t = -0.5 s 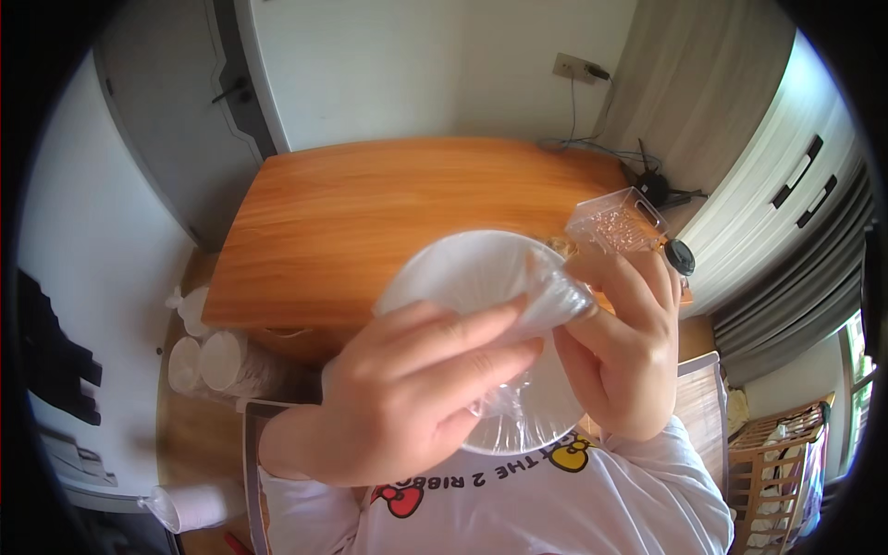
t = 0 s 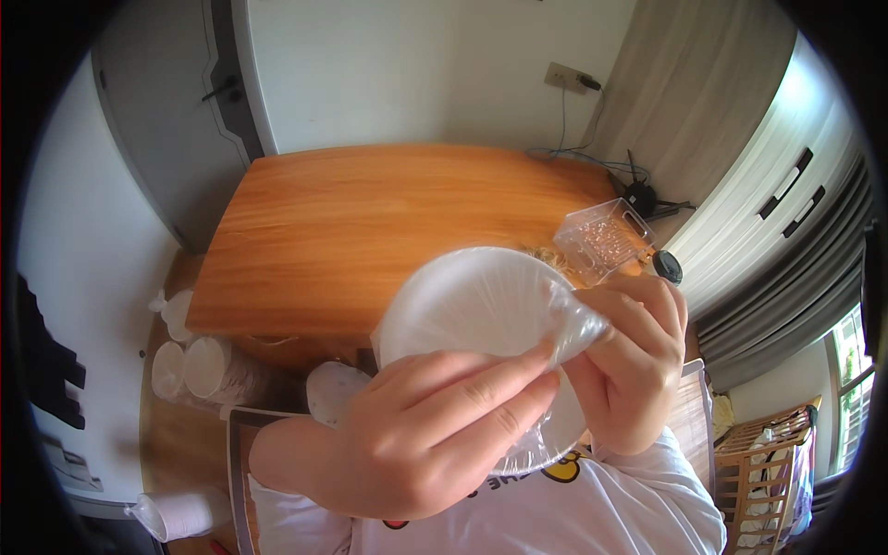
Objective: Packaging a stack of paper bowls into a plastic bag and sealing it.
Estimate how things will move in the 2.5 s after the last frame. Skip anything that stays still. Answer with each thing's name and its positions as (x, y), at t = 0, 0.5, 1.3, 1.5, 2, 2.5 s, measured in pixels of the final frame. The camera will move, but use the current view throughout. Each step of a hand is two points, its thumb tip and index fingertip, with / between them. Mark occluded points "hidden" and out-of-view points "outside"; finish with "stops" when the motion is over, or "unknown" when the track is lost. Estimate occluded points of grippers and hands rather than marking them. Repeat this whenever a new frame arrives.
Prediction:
stack of white paper bowls in a clear plastic bag: (486, 350) (485, 346) (513, 354) (532, 371) (538, 374) (521, 361)
left hand: (484, 411)/(542, 382) (489, 416)/(544, 390) (526, 383)/(521, 315) (562, 447)/(580, 302) (570, 424)/(552, 299) (583, 331)/(530, 371)
right hand: (561, 352)/(569, 320) (557, 366)/(560, 341) (594, 332)/(587, 331) (629, 312)/(622, 306) (501, 256)/(451, 281) (485, 169)/(449, 173)

